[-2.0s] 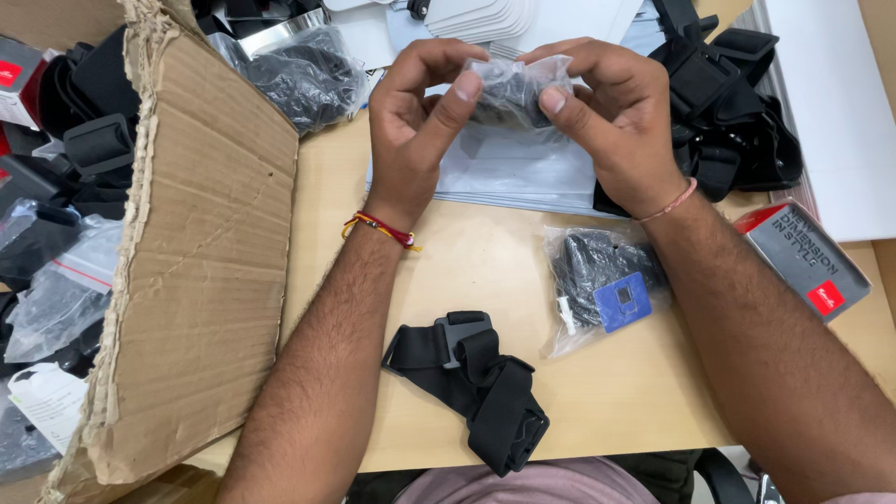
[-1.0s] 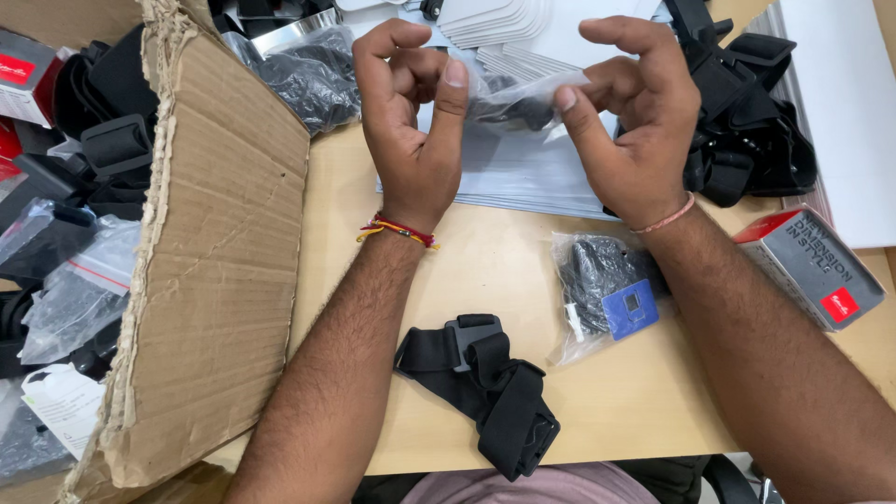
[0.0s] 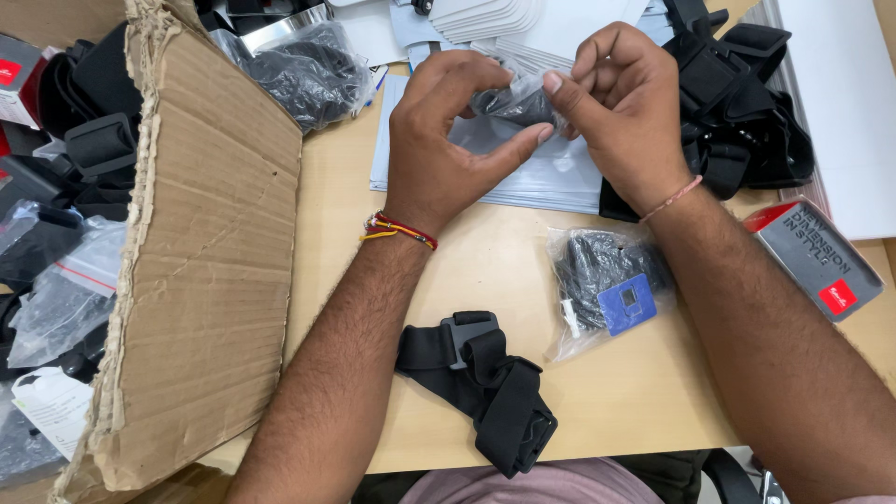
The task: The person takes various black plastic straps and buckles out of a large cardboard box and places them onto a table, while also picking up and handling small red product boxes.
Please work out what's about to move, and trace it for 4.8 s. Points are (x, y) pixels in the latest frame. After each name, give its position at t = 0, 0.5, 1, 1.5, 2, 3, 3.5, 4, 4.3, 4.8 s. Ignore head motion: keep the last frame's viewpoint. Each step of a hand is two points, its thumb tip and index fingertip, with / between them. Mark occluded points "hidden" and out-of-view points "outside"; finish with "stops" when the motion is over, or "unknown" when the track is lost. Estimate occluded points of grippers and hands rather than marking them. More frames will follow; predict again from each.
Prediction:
black strap in clear plastic bag: (515, 98) (518, 94) (504, 90) (509, 100) (532, 87) (130, 265) hidden hidden hidden hidden
black head strap with wavy grip lines: (707, 81) (707, 81) (707, 81) (707, 81) (707, 81) (707, 81) (707, 81) (707, 81) (707, 81) (690, 71)
left hand: (543, 131)/(504, 88) (516, 94)/(496, 106) (493, 83)/(480, 109) (493, 104)/(476, 56) (536, 129)/(512, 47) (547, 142)/(530, 66) (540, 139)/(532, 118) (514, 128)/(501, 109) (514, 113)/(509, 97) (520, 111)/(513, 106)
right hand: (550, 77)/(578, 76) (537, 84)/(544, 81) (513, 118)/(530, 109) (505, 158)/(525, 121) (509, 116)/(554, 35) (330, 226)/(282, 158) outside (445, 125)/(437, 120) (493, 105)/(485, 98) (687, 61)/(717, 32)

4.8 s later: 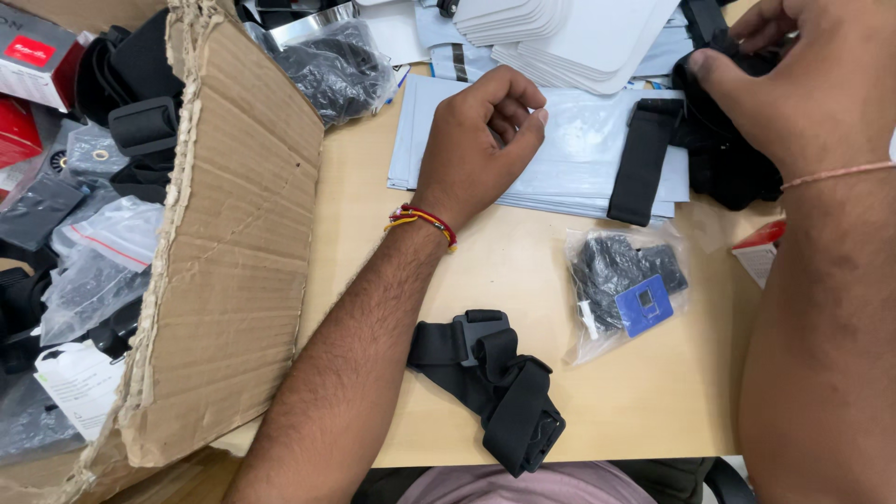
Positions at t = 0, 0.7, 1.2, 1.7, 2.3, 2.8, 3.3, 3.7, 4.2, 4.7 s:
black head strap with wavy grip lines: (714, 87) (613, 54) (529, 109) (502, 103) (473, 70) (477, 69) (489, 76) (512, 69) (494, 82) (500, 83)
left hand: (541, 118)/(535, 113) (510, 80)/(514, 65) (518, 104)/(472, 25) (516, 91)/(481, 36) (495, 85)/(447, 12) (488, 74)/(462, 31) (497, 91)/(480, 35) (484, 72)/(472, 37) (510, 79)/(485, 49) (505, 73)/(500, 50)
right hand: (709, 76)/(740, 49) outside unknown

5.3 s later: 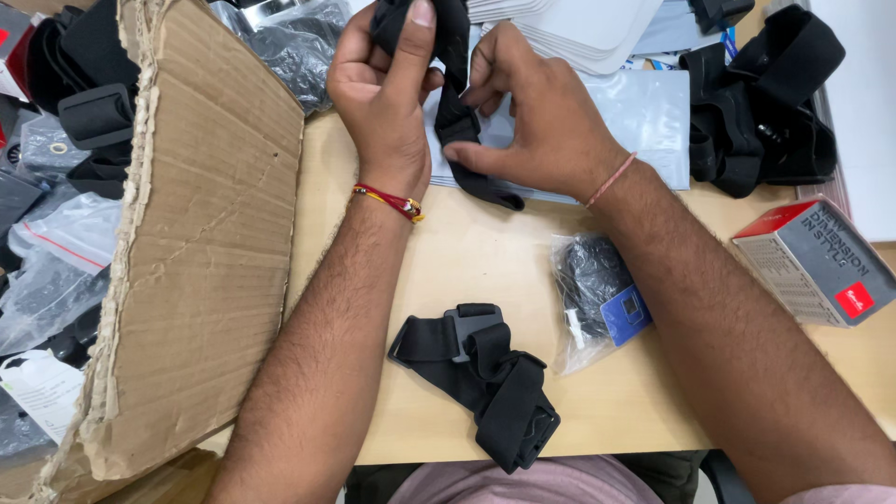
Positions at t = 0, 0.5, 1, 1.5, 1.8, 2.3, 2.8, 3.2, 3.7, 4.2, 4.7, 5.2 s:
black head strap with wavy grip lines: (431, 49) (413, 42) (421, 42) (454, 50) (473, 66) (513, 61) (490, 64) (492, 62) (507, 63) (526, 69) (489, 50) (495, 48)
left hand: (413, 17)/(406, 10) (363, 13)/(378, 12) (396, 9)/outside (443, 19)/(417, 3) (466, 34)/(441, 11) (507, 65)/(491, 34) (496, 60)/(472, 42) (493, 67)/(479, 39) (514, 68)/(501, 30) (530, 83)/(519, 49) (497, 51)/(485, 32) (503, 52)/(494, 10)
right hand: (453, 155)/(484, 77) (491, 89)/(512, 92) (490, 117)/(511, 115) (456, 118)/(487, 17) (520, 69)/(495, 23) (532, 34)/(520, 28) (518, 53)/(530, 38) (514, 60)/(535, 31) (562, 28)/(553, 16) (555, 13)/(551, 13) (504, 74)/(505, 22) (524, 70)/(513, 21)

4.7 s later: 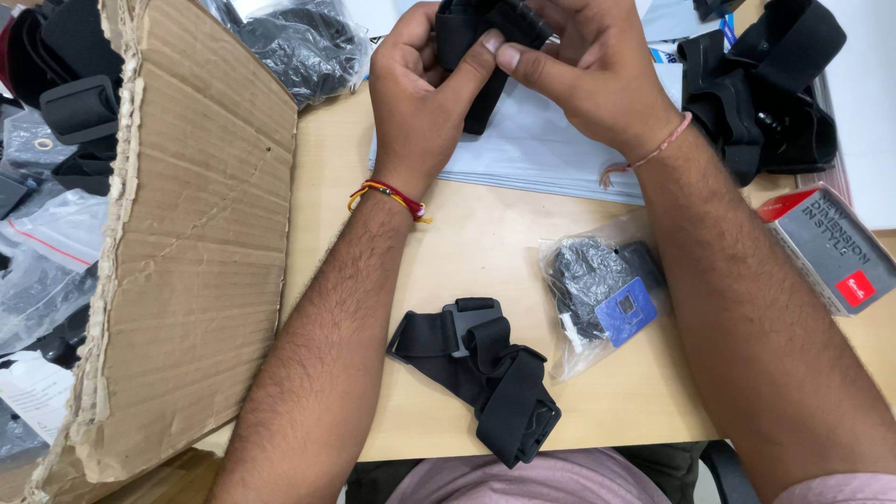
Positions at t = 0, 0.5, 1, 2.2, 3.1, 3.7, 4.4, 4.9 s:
black head strap with wavy grip lines: (484, 39) (490, 37) (476, 26) outside stops
black harness with wide straps and buckles: (781, 84) (781, 84) (781, 84) (781, 84) (771, 126) (767, 142) (791, 43) (501, 66)
black strap mount with thumbscrew: (720, 115) (720, 115) (720, 115) (720, 115) (720, 115) (720, 154) (721, 9) (441, 97)
left hand: (493, 39)/(480, 21) (499, 40)/outside (397, 28)/(441, 24) (474, 34)/(483, 49) (480, 48)/(475, 42) (490, 55)/(486, 47) (493, 48)/(487, 49) outside
right hand: (500, 63)/(501, 9) (520, 58)/(509, 8) (505, 42)/(529, 21) (189, 218)/(104, 224) (663, 18)/outside (707, 156)/(705, 70) outside (518, 66)/(535, 8)

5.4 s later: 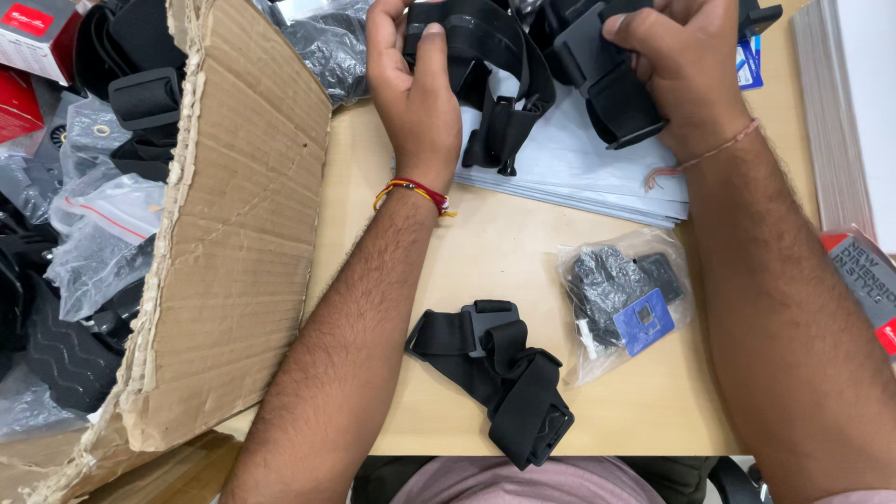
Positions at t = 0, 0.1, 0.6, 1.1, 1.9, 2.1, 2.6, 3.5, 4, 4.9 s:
black harness with wide straps and buckles: (605, 67) (601, 58) (543, 60) (539, 65) (588, 62) (583, 61) (547, 65) (546, 59) (575, 55) (553, 44)
black strap mount with thumbscrew: (487, 77) (489, 83) (519, 123) stops
left hand: (440, 30)/outside (455, 39)/outside (512, 33)/(494, 3) (504, 49)/(492, 26) (587, 138)/(548, 89) (575, 110)/(557, 86) (514, 36)/(501, 26) (502, 39)/outside (544, 72)/(534, 55) (518, 44)/(501, 59)
right hand: (614, 29)/(632, 25) (634, 21)/(653, 41) (588, 24)/(587, 6) (615, 35)/outside (586, 23)/outside (591, 13)/outside (598, 34)/(595, 18) (561, 58)/(587, 17) (569, 48)/(601, 33) (578, 15)/(600, 24)

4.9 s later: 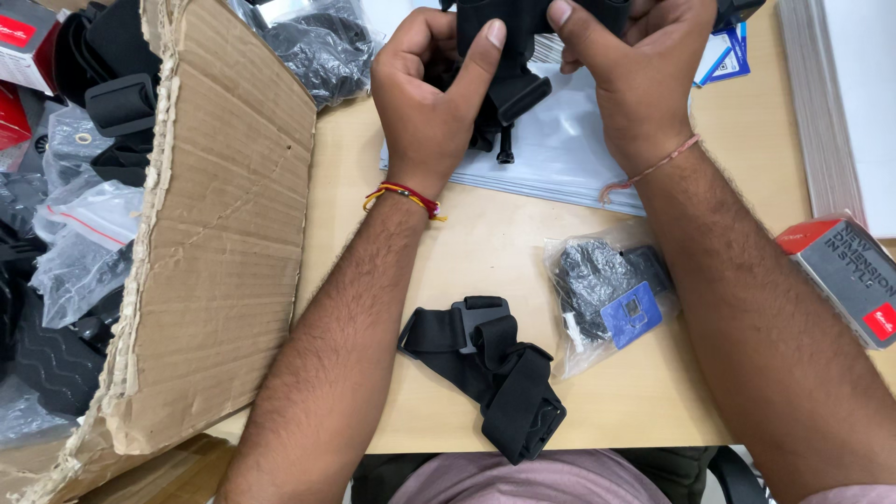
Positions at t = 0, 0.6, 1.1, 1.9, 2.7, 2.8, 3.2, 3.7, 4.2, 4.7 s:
black harness with wide straps and buckles: (529, 31) (517, 32) (498, 42) (474, 42) (480, 29) (483, 20) (499, 22) (510, 22) (496, 32) (494, 37)
left hand: (496, 32)/(480, 48) (499, 29)/(467, 63) (493, 40)/(465, 52) (444, 8)/outside (456, 14)/(451, 7) (461, 15)/(456, 12) (491, 30)/(480, 32) (486, 28)/(486, 36) (507, 49)/(492, 26) (500, 38)/(464, 56)
right hand: outside/(579, 8) (536, 22)/(571, 20) (529, 47)/outside (504, 69)/(519, 12) (505, 74)/(511, 55) (514, 55)/(513, 42) (531, 7)/(530, 9) (523, 28)/(541, 16) (510, 40)/(547, 14) (520, 30)/(556, 17)

